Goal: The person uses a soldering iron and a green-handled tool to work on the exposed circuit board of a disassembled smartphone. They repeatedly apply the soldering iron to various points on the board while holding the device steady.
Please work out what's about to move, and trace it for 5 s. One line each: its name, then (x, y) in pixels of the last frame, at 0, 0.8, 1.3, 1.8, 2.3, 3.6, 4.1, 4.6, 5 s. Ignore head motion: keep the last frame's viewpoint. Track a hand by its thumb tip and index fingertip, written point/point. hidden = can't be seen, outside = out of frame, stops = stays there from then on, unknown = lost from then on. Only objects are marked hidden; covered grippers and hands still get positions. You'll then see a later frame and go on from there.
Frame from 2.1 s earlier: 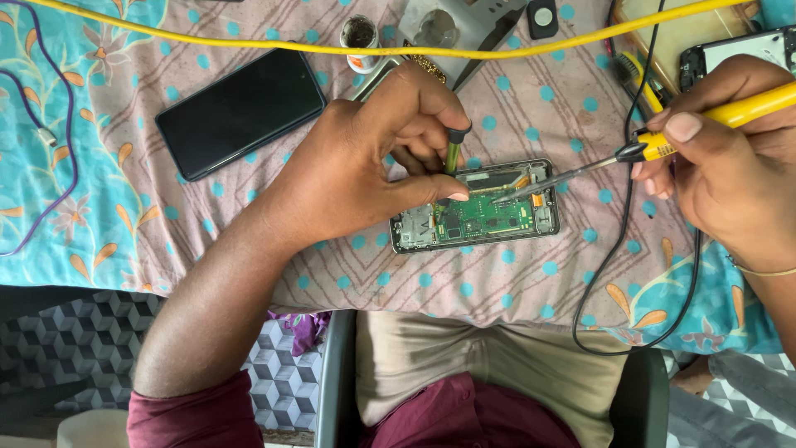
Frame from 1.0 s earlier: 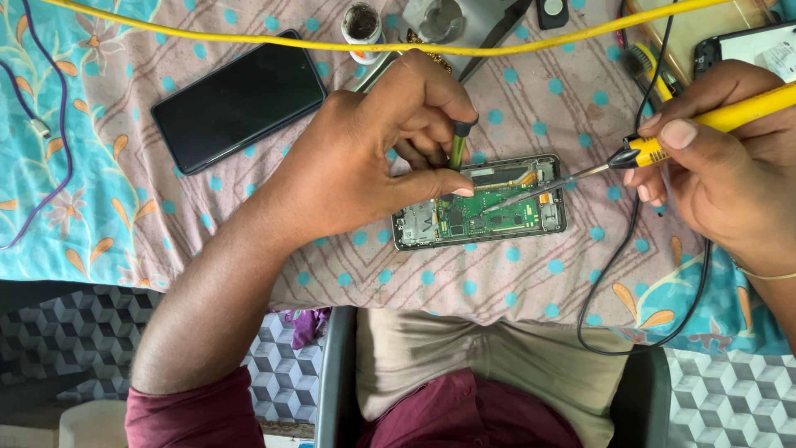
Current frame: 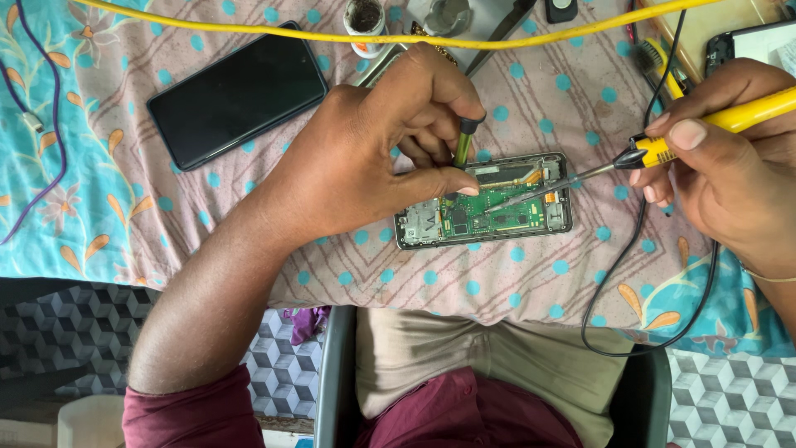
yellow soldering iron: (654, 151) (655, 152) (653, 154) (659, 165) (683, 167) (658, 163) stops
green-handled screwdriver: (461, 152) (460, 153) (457, 153) (458, 151) (457, 150) (457, 150) (457, 149) (464, 147) (484, 162)
left hand: (474, 182)/(454, 107) (472, 184)/(451, 108) (468, 186)/(454, 104) (471, 185)/(457, 100) (473, 183)/(461, 94) (471, 182)/(459, 96) (470, 182)/(459, 97) (474, 181)/(458, 94) (491, 195)/(471, 112)
right hand: (684, 124)/(680, 142) (687, 122)/(680, 140) (684, 125)/(679, 142) (686, 137)/(679, 143) (721, 138)/(704, 148) (682, 126)/(677, 138) (684, 133)/(678, 144) stops

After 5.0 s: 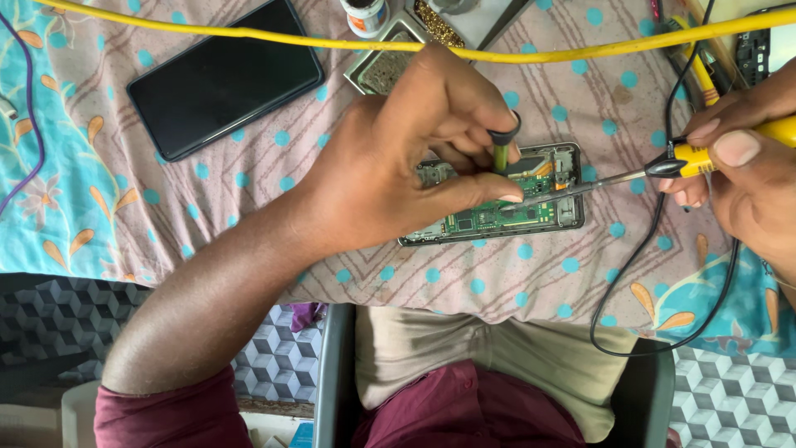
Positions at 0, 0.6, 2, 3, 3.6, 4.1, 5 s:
yellow soldering iron: (689, 161) (687, 165) (686, 175) (689, 188) (692, 190) (692, 190) (683, 197)
green-handled screwdriver: (500, 163) (499, 162) (482, 145) stops
left hand: (506, 197)/(487, 108) (506, 195)/(495, 116) (491, 174)/(457, 95) (493, 175)/(461, 99) (495, 175)/(462, 101) (495, 177)/(461, 100) (491, 174)/(469, 86)
right hand: (719, 128)/(708, 133) (723, 131)/(705, 138) (725, 147)/(713, 155) (720, 156)/(699, 152) (726, 164)/(701, 154) (728, 168)/(701, 158) (707, 181)/(700, 177)

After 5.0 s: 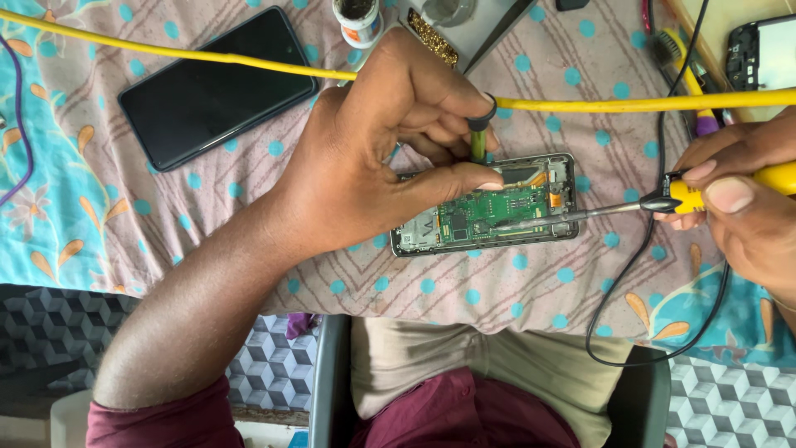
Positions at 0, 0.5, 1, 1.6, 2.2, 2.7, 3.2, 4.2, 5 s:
yellow soldering iron: (684, 198) (681, 197) (719, 139) (712, 155) (680, 176) (673, 173) stops
green-handled screwdriver: (479, 151) (479, 147) (474, 147) (454, 89) (422, 68) (434, 69) (432, 77) (432, 77) (434, 84)
left hand: (488, 181)/(463, 93) (487, 172)/(459, 85) (485, 167)/(446, 79) (461, 100)/(390, 11) (425, 74)/outside (435, 83)/(356, 19) (428, 85)/(344, 16) (431, 82)/(338, 8) (437, 74)/outside
right hand: (709, 182)/(702, 178) (715, 192)/(704, 188) (762, 102)/(732, 145) (754, 119)/(727, 156) (714, 142)/(694, 167) (702, 143)/(685, 167) (697, 145)/(677, 166) (699, 148)/(686, 169) (700, 144)/(684, 165)

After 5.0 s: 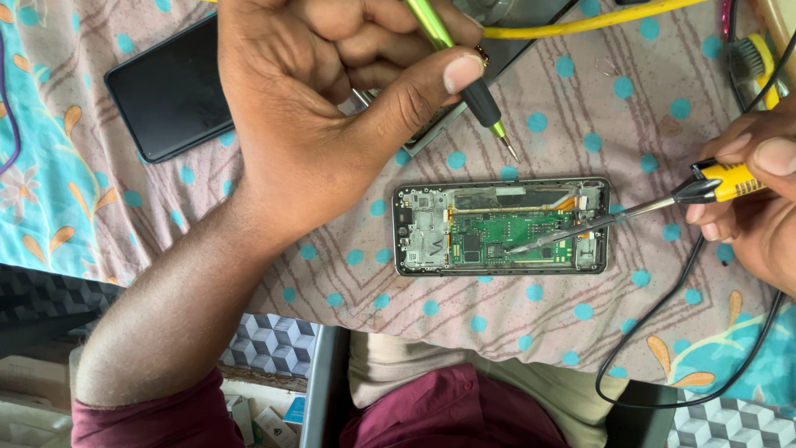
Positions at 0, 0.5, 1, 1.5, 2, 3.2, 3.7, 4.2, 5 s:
yellow soldering iron: (723, 182) (734, 184) (738, 174) (725, 180) (721, 177) (705, 165) (706, 164) (714, 171) (718, 168)
green-handled screwdriver: (450, 52) (448, 55) (448, 54) (437, 60) (450, 76) (463, 124) (465, 125) (473, 127) (475, 138)
left hand: (456, 41)/outside (442, 54)/outside (448, 48)/outside (434, 75)/(395, 26) (450, 105)/(415, 65) (467, 154)/(456, 47) (465, 154)/(458, 46) (471, 155)/(465, 48) (474, 163)/(456, 68)
right hand: (768, 148)/(744, 172) (763, 152)/(741, 177) (784, 146)/(752, 169) (773, 151)/(739, 172) (725, 163)/(698, 198) (722, 156)/(690, 201) (733, 147)/(705, 189) (713, 176)/(697, 205) (711, 165)/(692, 197)

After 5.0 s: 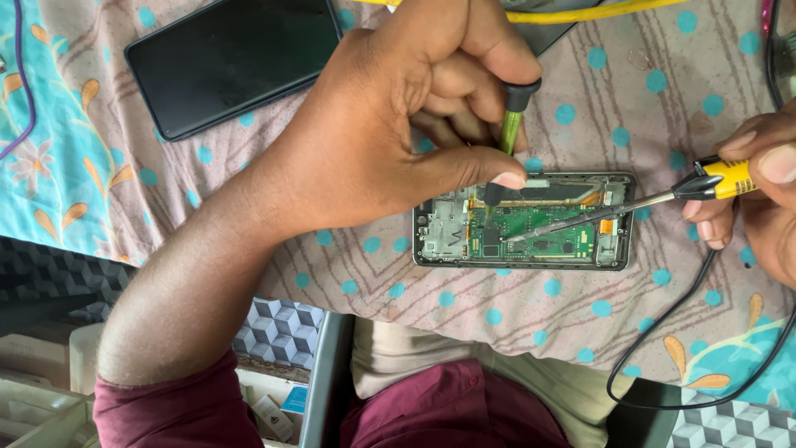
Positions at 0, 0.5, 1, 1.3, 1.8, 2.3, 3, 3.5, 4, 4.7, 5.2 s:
yellow soldering iron: (724, 179) (723, 177) (728, 159) (721, 165) (720, 169) (715, 173) (726, 176) stops
left hand: (503, 165)/(497, 68) (509, 180)/(493, 79) (513, 177)/(492, 82) (511, 180)/(490, 84) (509, 184)/(488, 85) (513, 179)/(492, 85) (511, 174)/(485, 78) (502, 169)/(485, 75) (501, 167)/(485, 72) (503, 167)/(483, 72) (500, 169)/(484, 78)
right hand: (717, 175)/(696, 206) (720, 189)/(690, 234) (781, 138)/(735, 151) (783, 140)/(743, 156) (782, 146)/(744, 157) (769, 152)/(736, 159) (779, 151)/(740, 160) (782, 154)/(746, 158) (781, 150)/(742, 158) (785, 159)/(753, 172) (782, 151)/(746, 169)

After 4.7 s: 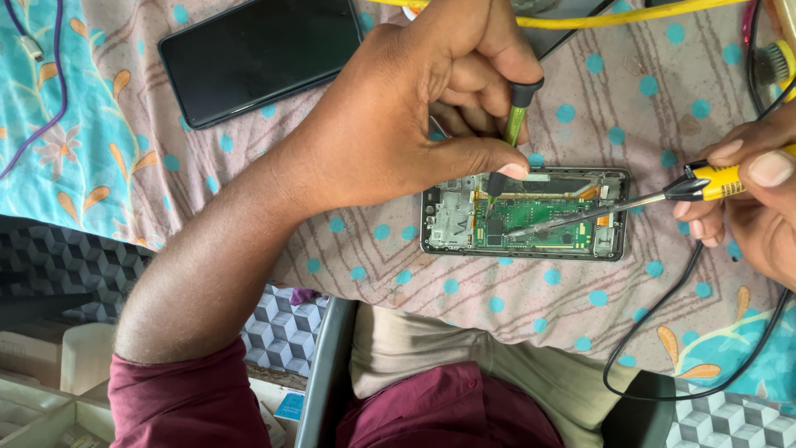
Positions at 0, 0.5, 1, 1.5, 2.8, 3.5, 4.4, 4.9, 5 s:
yellow soldering iron: (714, 182) (713, 181) (711, 173) (703, 165) (702, 165) (700, 169) (702, 170) stops
right hand: (765, 164)/(736, 176) (763, 158)/(730, 175) (756, 153)/(725, 167) (751, 145)/(724, 159) (752, 144)/(714, 157) (751, 146)/(718, 157) (753, 150)/(727, 158) stops

